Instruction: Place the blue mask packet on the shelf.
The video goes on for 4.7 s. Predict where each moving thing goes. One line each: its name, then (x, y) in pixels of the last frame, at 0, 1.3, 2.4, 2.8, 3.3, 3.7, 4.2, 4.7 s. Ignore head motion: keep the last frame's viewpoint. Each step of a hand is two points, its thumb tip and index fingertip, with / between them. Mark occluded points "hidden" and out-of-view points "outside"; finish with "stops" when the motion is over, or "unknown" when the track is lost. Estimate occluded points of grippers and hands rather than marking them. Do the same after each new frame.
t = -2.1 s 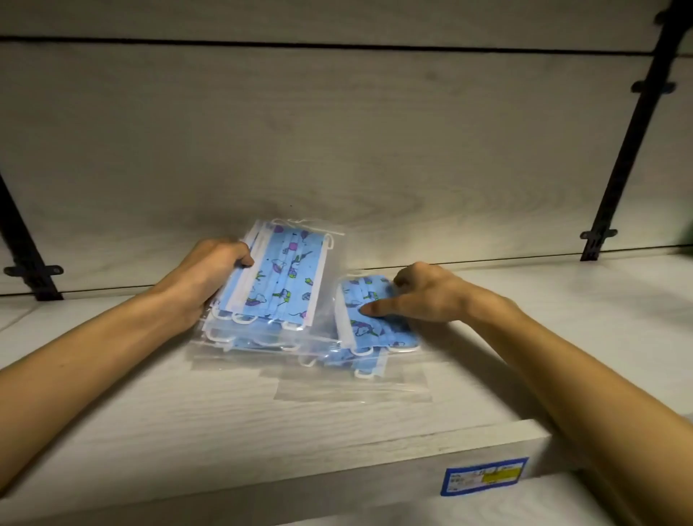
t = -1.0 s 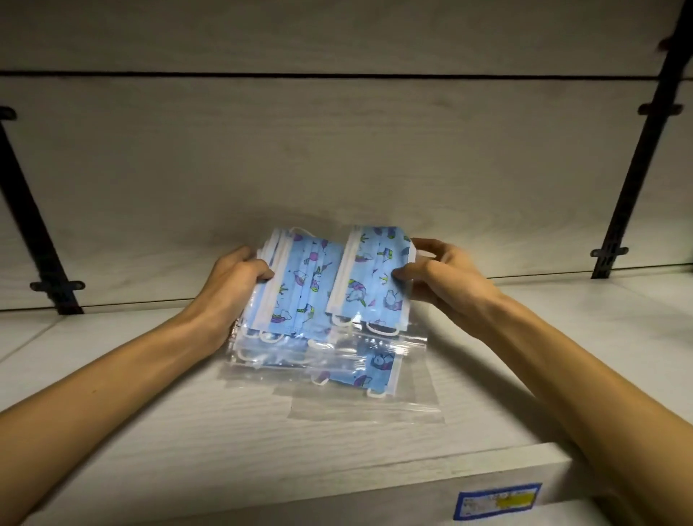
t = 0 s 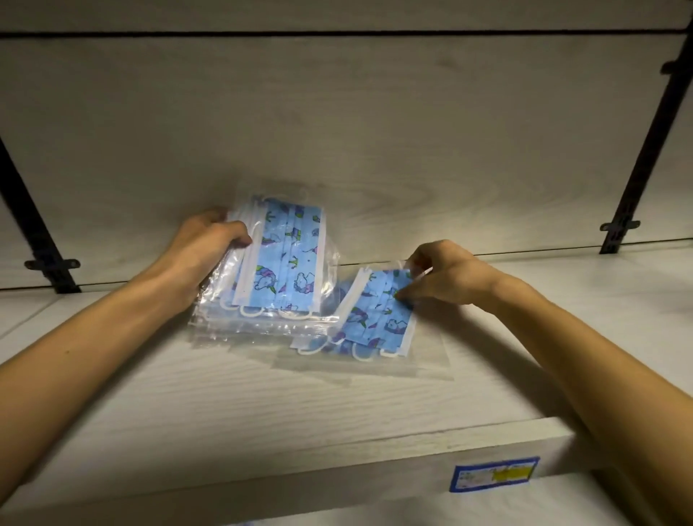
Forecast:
stack of blue unicorn-print mask packets: (276, 266) (275, 279) (302, 291) (244, 259) (268, 260) (282, 259) (281, 255) (332, 226)
blue unicorn-print mask packet: (377, 314) (279, 274) hidden hidden hidden hidden hidden hidden
blue unicorn-print mask packet: (330, 336) (355, 319) (317, 285) (247, 253) (272, 257) (285, 256) (284, 251) hidden
blue unicorn-print mask packet: hidden hidden hidden (330, 316) (386, 231) (397, 216) (375, 247) (335, 208)
left hand: (250, 237)/(249, 228) (249, 256)/(248, 251) (293, 261)/(269, 242) (220, 234)/(214, 228) (242, 244)/(242, 238) (258, 242)/(254, 229) (264, 232)/(265, 217) (309, 209)/(293, 196)
right hand: (398, 296)/(410, 278) (373, 301)/(391, 286) (370, 256)/(370, 232) (343, 309)/(371, 294) (405, 232)/(404, 198) (408, 224)/(396, 210) (390, 228)/(387, 213) (376, 224)/(399, 216)

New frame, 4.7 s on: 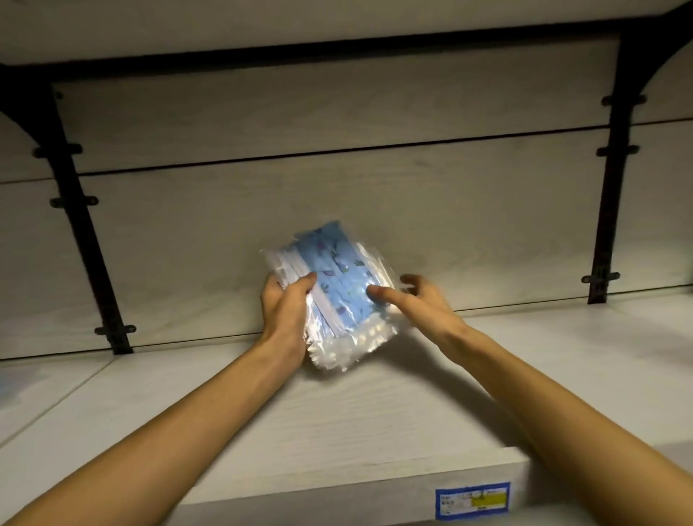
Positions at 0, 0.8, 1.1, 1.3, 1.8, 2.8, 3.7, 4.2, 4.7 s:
stack of blue unicorn-print mask packets: (336, 291) (354, 276) (361, 294) (359, 313) (373, 318) (501, 296) (602, 290) (613, 352) (619, 356)
blue unicorn-print mask packet: (338, 277) (354, 273) hidden hidden hidden hidden hidden hidden hidden
left hand: (317, 278)/(304, 269) (316, 295)/(318, 277) (323, 314)/(310, 287) (335, 328)/(323, 304) (339, 330)/(319, 313) (469, 271)/(474, 239) (590, 308)/(564, 298) (585, 343)/(581, 348) (613, 364)/(567, 361)
right hand: (370, 288)/(392, 279) (401, 267)/(411, 266) (405, 275)/(409, 268) (405, 307)/(405, 284) (424, 333)/(418, 319) (543, 307)/(539, 300) (634, 318)/(627, 293) (624, 331)/(648, 345) (668, 350)/(677, 356)

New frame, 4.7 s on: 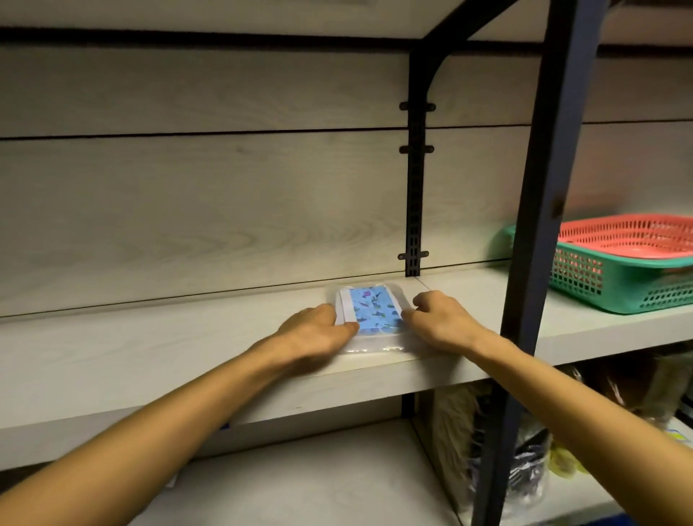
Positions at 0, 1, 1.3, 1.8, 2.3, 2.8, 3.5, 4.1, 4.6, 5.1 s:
left hand: (355, 320)/(338, 319) (369, 308)/(356, 289) (369, 307)/(357, 289) (323, 295)/(311, 276) outside outside outside outside outside outside
right hand: (404, 309)/(414, 314) (381, 300)/(380, 286) (380, 300)/(380, 287) (356, 276)/(362, 268) outside outside outside outside outside outside

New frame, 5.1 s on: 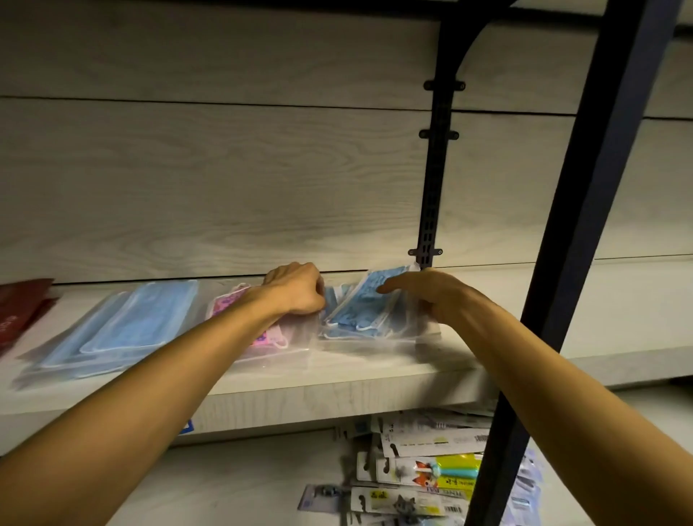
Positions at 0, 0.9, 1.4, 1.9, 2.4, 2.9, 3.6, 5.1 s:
stack of blue cartoon-print mask packets: (366, 307) (378, 245) (637, 325) outside (663, 264) (609, 273) (632, 257) (609, 262)
blue cartoon-print mask packet: hidden hidden hidden hidden hidden (674, 267) outside outside
left hand: (321, 299)/(323, 293) (350, 252)/(335, 231) (584, 315)/(565, 293) outside (637, 242)/(637, 254) (601, 255)/(586, 259) (627, 236)/(603, 241) (601, 245)/(589, 253)
right hand: (373, 292)/(393, 292) (397, 255)/(403, 236) (680, 329)/(662, 294) outside outside/(692, 272) (682, 262)/(669, 268) (657, 244)/(654, 249) (668, 261)/(668, 260)

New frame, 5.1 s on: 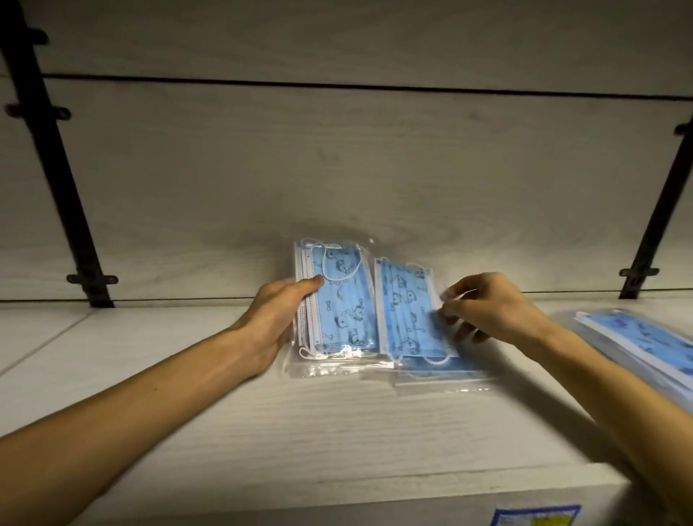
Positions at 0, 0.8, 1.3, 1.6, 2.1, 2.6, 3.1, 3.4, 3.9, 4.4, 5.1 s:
stack of blue cartoon-print mask packets: (338, 306) (351, 282) (322, 266) (349, 263) (358, 247) (372, 266) (402, 279) (400, 305) (410, 282) (440, 335) (436, 339)
blue cartoon-print mask packet: (413, 312) (447, 355) (447, 355) (447, 355) (447, 355) (447, 355) (447, 355) (447, 355) (447, 355) hidden hidden
left hand: (322, 281)/(324, 290) (328, 246)/(330, 259) (319, 261)/(326, 260) (369, 272)/(362, 261) (325, 233)/(346, 235) (335, 255)/(354, 256) (343, 247)/(362, 253) (373, 297)/(369, 298) (374, 273)/(386, 283) (396, 322)/(379, 312) (404, 284)/(414, 303)
right hand: (443, 307)/(443, 306) (402, 293)/(392, 295) (444, 262)/(437, 259) (409, 279)/(407, 279) (442, 271)/(434, 276) (455, 239)/(419, 275) (464, 265)/(461, 264) (460, 271)/(459, 261) (460, 267)/(449, 281) (457, 310)/(475, 306) (450, 322)/(441, 324)

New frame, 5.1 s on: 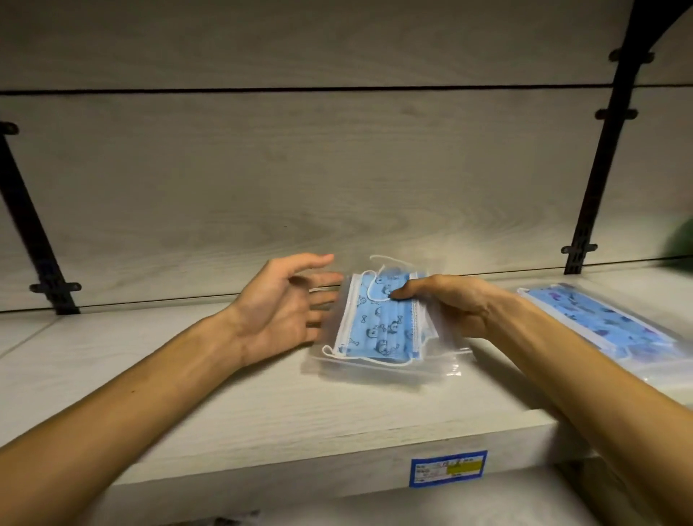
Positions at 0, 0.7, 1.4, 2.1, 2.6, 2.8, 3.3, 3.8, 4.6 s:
stack of blue cartoon-print mask packets: (381, 320) (359, 265) (310, 249) (356, 281) (357, 283) (357, 284) (354, 277) (423, 251) (470, 338)
left hand: (337, 270)/(356, 288) (352, 288)/(345, 251) (312, 262)/(312, 238) (310, 294)/(301, 267) (314, 283)/(310, 259) (317, 290)/(313, 271) (313, 269)/(311, 253) (369, 242)/(339, 245) (442, 326)/(414, 327)
right hand: (392, 303)/(387, 306) (375, 256)/(396, 232) (356, 299)/(352, 291) (410, 268)/(408, 265) (403, 271)/(402, 265) (404, 278)/(403, 273) (384, 248)/(378, 194) (443, 254)/(447, 260) (486, 313)/(516, 317)

